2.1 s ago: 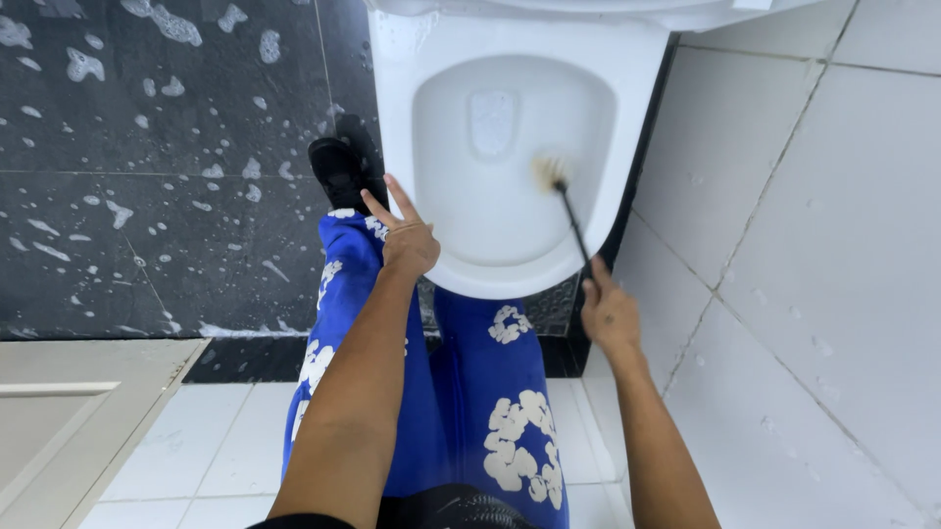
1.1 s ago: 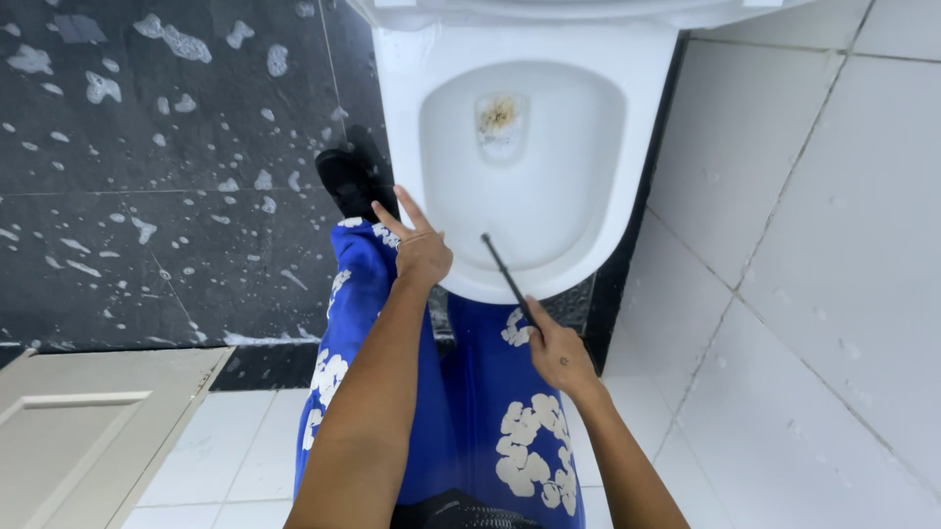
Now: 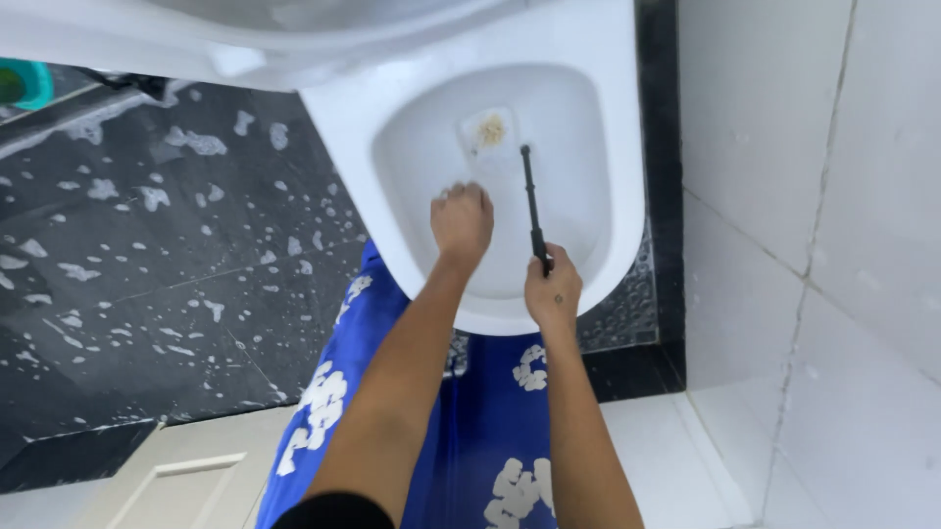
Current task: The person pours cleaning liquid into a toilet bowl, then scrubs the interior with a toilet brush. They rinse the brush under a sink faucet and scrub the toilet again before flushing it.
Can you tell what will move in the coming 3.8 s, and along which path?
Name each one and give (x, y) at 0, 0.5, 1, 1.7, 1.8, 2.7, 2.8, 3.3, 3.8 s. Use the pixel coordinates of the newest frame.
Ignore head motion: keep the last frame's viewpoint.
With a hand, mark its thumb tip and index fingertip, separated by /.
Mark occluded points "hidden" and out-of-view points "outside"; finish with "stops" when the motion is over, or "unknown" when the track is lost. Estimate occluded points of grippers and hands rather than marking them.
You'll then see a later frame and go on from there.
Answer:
black toilet brush handle: (534, 217) (531, 224) (527, 234) (548, 235) (550, 245) (446, 289) (417, 289) (253, 309) (157, 378)
white bristle brush head: (490, 132) (490, 132) (493, 146) (490, 197) (485, 205) (360, 220) (328, 219) (221, 246) (149, 351)
left hand: (482, 193)/(478, 200) (485, 156)/(479, 155) (488, 155)/(483, 155) (478, 214)/(476, 215) (474, 223)/(472, 222) (344, 252)/(350, 253) (311, 249)/(317, 248) (209, 268)/(220, 267) (137, 375)/(145, 372)
right hand: (536, 258)/(542, 248) (534, 267)/(541, 255) (533, 277)/(541, 264) (549, 285)/(556, 269) (551, 297)/(559, 279) (463, 354)/(470, 326) (438, 354)/(447, 324) (278, 344)/(282, 320) (184, 403)/(188, 381)

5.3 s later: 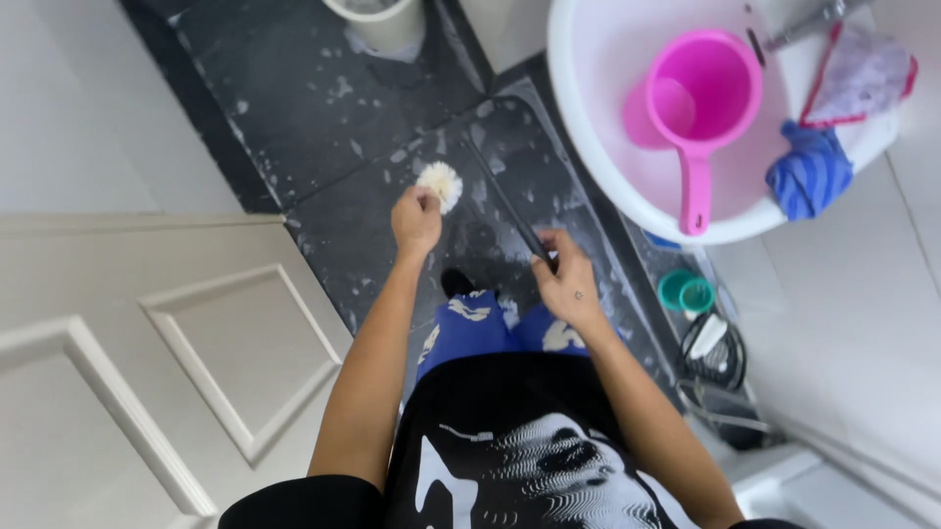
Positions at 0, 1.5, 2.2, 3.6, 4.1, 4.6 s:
black toilet brush handle: (513, 209) outside outside outside stops
white bristle brush head: (438, 187) outside stops
pink plastic water dipper: (703, 100) outside outside outside stops
left hand: (433, 196)/(432, 196) outside outside outside outside outside
right hand: (535, 257)/(541, 237) (448, 78)/(470, 69) (452, 3)/(469, 1) unknown

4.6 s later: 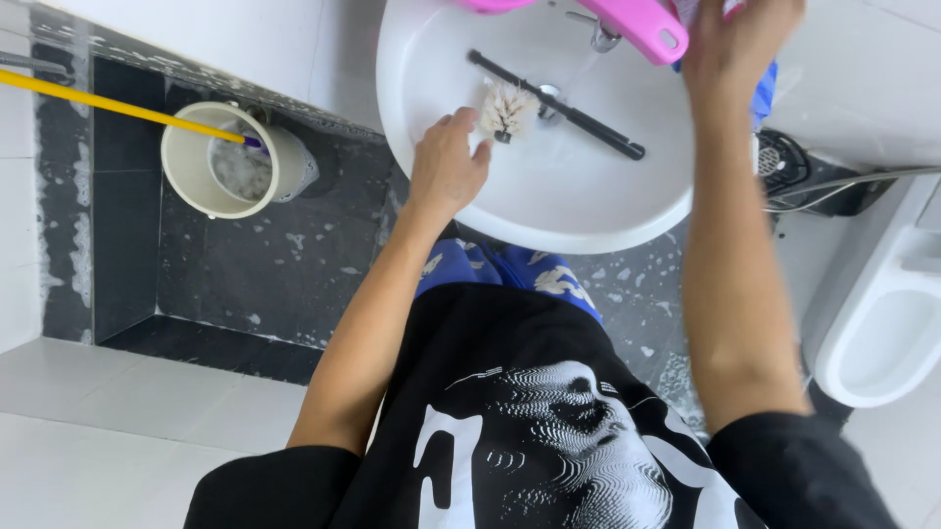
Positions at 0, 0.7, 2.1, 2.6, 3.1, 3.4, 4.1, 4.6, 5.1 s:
black toilet brush handle: (557, 104) (639, 230) (610, 222) (605, 216) (581, 228) (579, 227) (569, 231) (568, 229) (559, 223)
white bristle brush head: (507, 112) (521, 138) (528, 126) (524, 123) (515, 121) (516, 122) (512, 98) (515, 95) (509, 89)
left hand: (489, 137)/(479, 111) (532, 170)/(509, 97) (531, 92)/(522, 114) (530, 89)/(515, 102) (519, 86)/(508, 98) (516, 87)/(514, 103) (523, 82)/(510, 84) (519, 78)/(510, 85) (510, 75)/(506, 79)
right hand: (728, 2)/outside (651, 253)/(668, 243) (625, 252)/(648, 233) (614, 246)/(635, 241) (588, 257)/(602, 256) (584, 269)/(600, 262) (565, 280)/(597, 264) (579, 277)/(592, 277) (576, 273)/(584, 273)

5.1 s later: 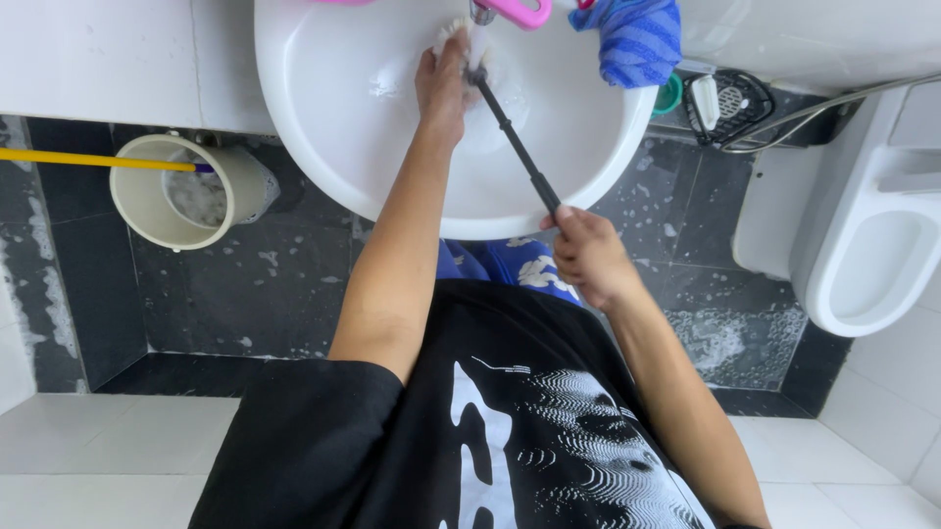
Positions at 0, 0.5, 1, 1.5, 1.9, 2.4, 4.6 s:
black toilet brush handle: (526, 160) (521, 161) (525, 169) (534, 172) (537, 172) (530, 195) (614, 289)
white bristle brush head: (465, 53) (461, 57) (464, 59) (467, 59) (469, 68) (467, 71) (674, 144)
left hand: (462, 35)/(460, 43) (453, 38)/(454, 45) (459, 40)/(459, 43) (460, 42)/(458, 51) (465, 49)/(458, 58) (443, 46)/(442, 44) unknown
right hand: (554, 219)/(563, 220) (551, 214)/(543, 225) (544, 213)/(550, 213) (548, 192)/(533, 207) (506, 125)/(519, 136) (508, 126)/(500, 151) (620, 254)/(635, 223)

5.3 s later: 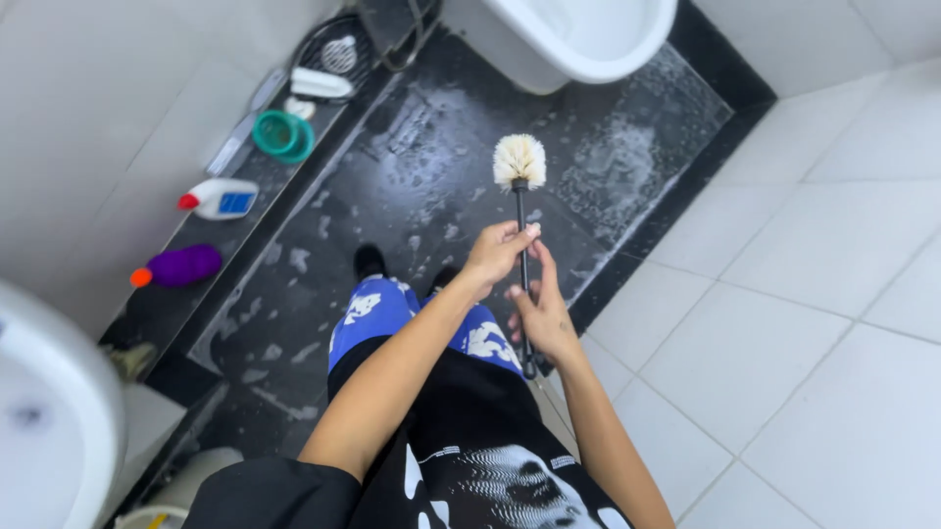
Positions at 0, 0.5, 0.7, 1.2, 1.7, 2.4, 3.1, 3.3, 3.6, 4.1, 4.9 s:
black toilet brush handle: (525, 279) (643, 90) (618, 60) (535, 72) (517, 86) (517, 72) (529, 41) (554, 68) (561, 80) (572, 73) (578, 20)
white bristle brush head: (519, 162) (597, 51) (572, 56) (487, 51) (475, 53) (473, 46) outside (553, 3) (562, 25) (569, 17) (551, 64)
left hand: (534, 231)/(537, 239) (558, 160)/(557, 159) (527, 130)/(512, 125) (516, 99)/(499, 74) (521, 100)/(492, 75) (528, 104)/(495, 72) (540, 113)/(502, 75) (541, 114)/(502, 77) (540, 114)/(502, 76) (541, 114)/(504, 77) (540, 123)/(507, 79)
right hand: (515, 287)/(537, 243) (648, 111)/(640, 88) (624, 64)/(606, 59) (547, 77)/(534, 67) (528, 94)/(517, 79) (527, 81)/(514, 69) (527, 47)/(524, 35) (552, 64)/(554, 55) (562, 73)/(562, 68) (572, 66)/(572, 63) (578, 40)/(574, 37)

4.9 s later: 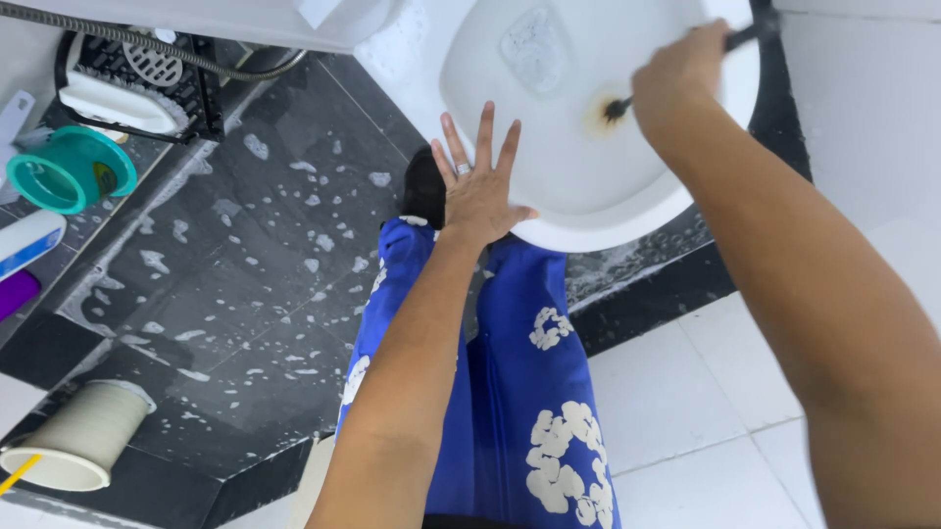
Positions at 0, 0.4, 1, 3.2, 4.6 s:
black toilet brush handle: (691, 62) (668, 120) (609, 76) hidden (596, 150)
white bristle brush head: (604, 112) (541, 179) (557, 171) hidden (526, 93)
left hand: (534, 217)/(516, 117) (534, 216)/(517, 113) (537, 212)/(513, 111) (535, 208)/(503, 112) (531, 206)/(476, 100)
right hand: (668, 100)/(667, 83) (659, 119)/(636, 120) (611, 86)/(608, 91) unknown

